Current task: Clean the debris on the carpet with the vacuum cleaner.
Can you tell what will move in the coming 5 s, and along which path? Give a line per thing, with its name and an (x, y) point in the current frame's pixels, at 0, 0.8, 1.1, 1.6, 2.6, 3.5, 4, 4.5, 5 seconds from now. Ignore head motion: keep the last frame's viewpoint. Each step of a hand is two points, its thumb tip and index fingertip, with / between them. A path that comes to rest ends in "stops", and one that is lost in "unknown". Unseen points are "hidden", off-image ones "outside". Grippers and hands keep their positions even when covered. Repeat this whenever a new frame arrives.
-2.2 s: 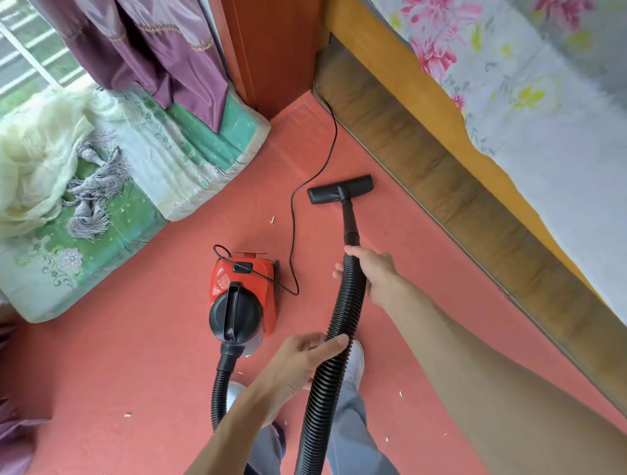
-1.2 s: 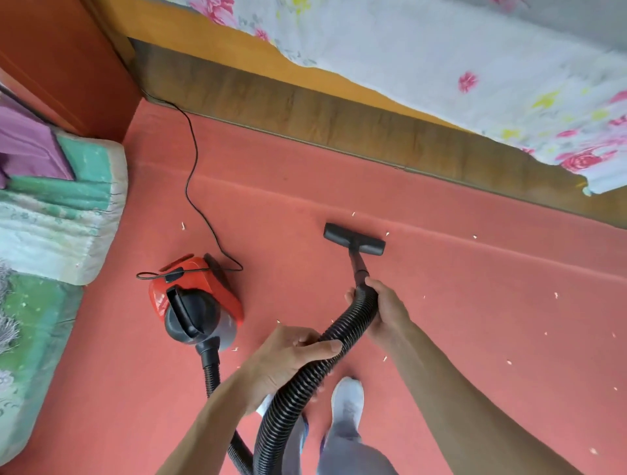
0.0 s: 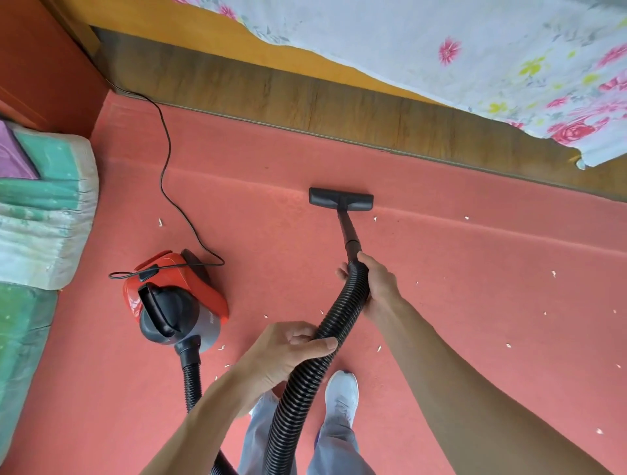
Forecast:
black vacuum hose with wand and floor nozzle: (358, 279) (403, 296) (413, 305) (406, 340) (376, 448) (349, 432) (355, 433) (358, 474) (384, 474)
left hand: (340, 344)/(331, 345) (376, 343)/(369, 349) (389, 336)/(378, 345) (381, 394)/(368, 383) outside outside outside outside outside
right hand: (351, 256)/(348, 264) (396, 274)/(389, 283) (404, 284)/(396, 293) (393, 316)/(384, 328) (370, 396)/(365, 402) (352, 389)/(348, 393) (357, 384)/(356, 387) (363, 428)/(360, 433) (381, 428)/(374, 436)

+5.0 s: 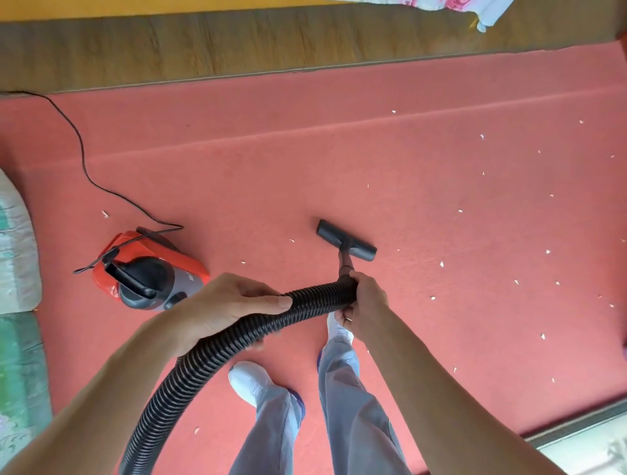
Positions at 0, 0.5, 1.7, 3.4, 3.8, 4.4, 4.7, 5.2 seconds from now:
black vacuum hose with wand and floor nozzle: (343, 292) (374, 227) (452, 141) (437, 39) (464, 54) (522, 98) (535, 113) (554, 81)
left hand: (297, 306)/(291, 312) (363, 257)/(356, 263) (448, 152)/(445, 153) (423, 77)/(418, 85) (461, 63)/(463, 67) (511, 90)/(509, 93) (532, 109)/(522, 112) (559, 78)/(545, 78)
right hand: (343, 276)/(341, 285) (370, 207)/(366, 218) (438, 139)/(431, 148) (432, 35)/(430, 47) (453, 63)/(444, 78) (512, 111)/(509, 114) (526, 120)/(516, 128) (535, 96)/(529, 106)

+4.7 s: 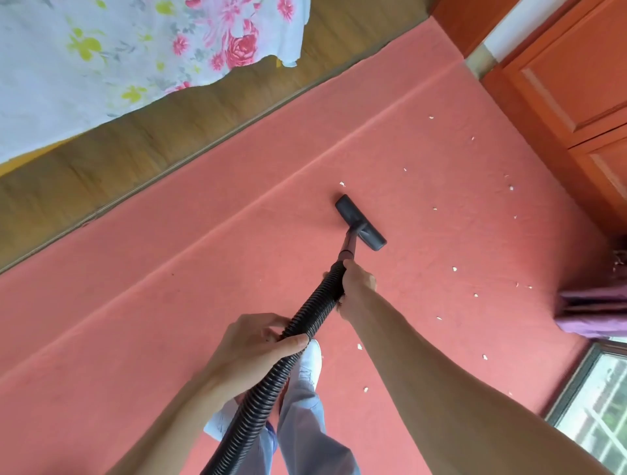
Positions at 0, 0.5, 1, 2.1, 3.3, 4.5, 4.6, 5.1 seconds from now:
black vacuum hose with wand and floor nozzle: (334, 279) (330, 252) (352, 229) (330, 285) (323, 371) outside outside outside
left hand: (307, 337)/(303, 329) (305, 328)/(295, 316) (337, 277)/(333, 270) (309, 381)/(297, 371) (271, 422)/(266, 447) outside outside outside
right hand: (339, 262)/(334, 270) (331, 240)/(330, 254) (349, 218)/(348, 229) (330, 269)/(328, 284) (332, 335)/(322, 345) outside outside outside

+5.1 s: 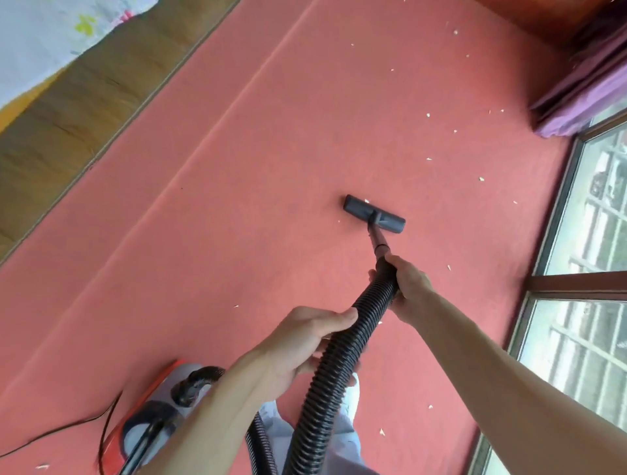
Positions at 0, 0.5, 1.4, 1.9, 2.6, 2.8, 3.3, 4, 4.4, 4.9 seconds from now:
black vacuum hose with wand and floor nozzle: (385, 278) (401, 284) (365, 286) (341, 311) (354, 329) (349, 319) (377, 462) outside outside (271, 430)
left hand: (361, 316)/(362, 340) (373, 327)/(370, 346) (332, 339)/(338, 353) (305, 372)/(317, 383) (321, 387)/(323, 402) (329, 366)/(334, 381) outside outside outside outside
right hand: (382, 258)/(381, 267) (393, 266)/(388, 278) (359, 265)/(359, 281) (337, 287)/(337, 297) (351, 301)/(346, 308) (350, 287)/(346, 294) (379, 415)/(373, 424) (409, 443)/(400, 442) (380, 437)/(377, 441) (266, 376)/(283, 379)

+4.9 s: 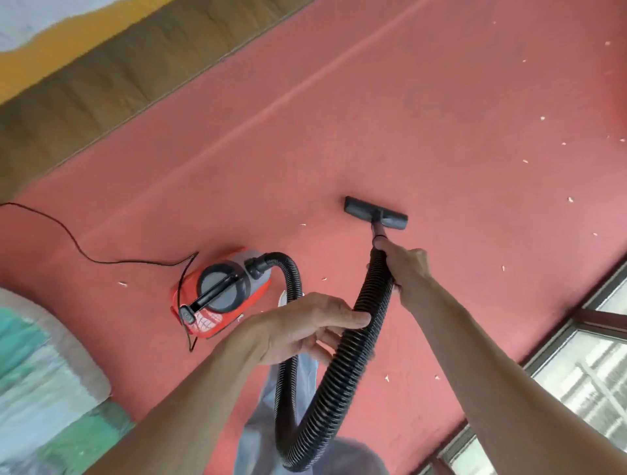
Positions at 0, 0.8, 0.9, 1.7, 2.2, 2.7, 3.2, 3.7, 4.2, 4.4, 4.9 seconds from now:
black vacuum hose with wand and floor nozzle: (379, 270) (355, 319) (373, 352) (358, 383) (343, 386) (349, 403) (343, 394) outside (365, 458) (401, 472) (393, 464)
left hand: (370, 321)/(363, 332) (378, 379)/(376, 394) (403, 432)/(392, 437) outside/(369, 473) (354, 462)/(348, 452) outside/(336, 472) (338, 474)/(331, 461) outside outside outside outside
right hand: (371, 244)/(374, 258) (338, 293)/(347, 296) (353, 326)/(360, 327) (339, 353)/(348, 355) (327, 338)/(333, 345) (339, 349)/(347, 356) (335, 346)/(342, 349) (345, 417)/(358, 420) (367, 401)/(374, 414) (404, 410)/(403, 424) (388, 392)/(393, 422)

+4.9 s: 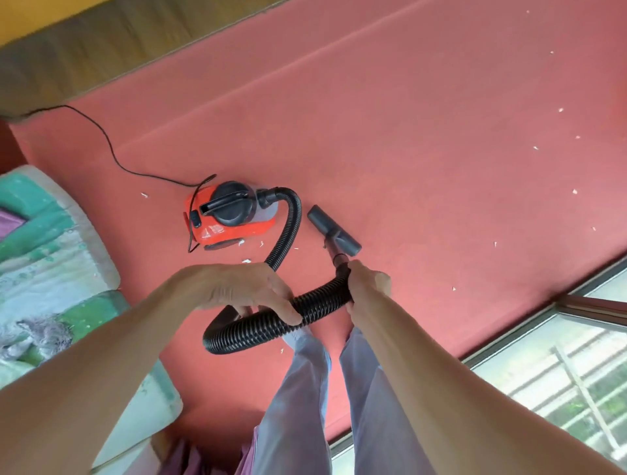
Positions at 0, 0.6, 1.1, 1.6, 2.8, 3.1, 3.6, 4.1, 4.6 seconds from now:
black vacuum hose with wand and floor nozzle: (339, 288) (277, 302) (345, 276) (454, 306) (495, 259) (472, 274) (437, 299) (460, 313) (492, 323)
left hand: (299, 326)/(295, 325) (242, 347)/(237, 347) (314, 295)/(309, 302) (445, 303)/(427, 305) (501, 231)/(471, 232) (480, 244)/(462, 236) (448, 265)/(420, 265) (459, 271)/(433, 269) (474, 299)/(453, 301)
right hand: (349, 256)/(348, 274) (288, 280)/(287, 290) (356, 257)/(349, 269) (462, 295)/(448, 306) (488, 260)/(475, 264) (469, 279)/(456, 281) (429, 305)/(423, 308) (447, 313)/(440, 314) (488, 319)/(474, 322)

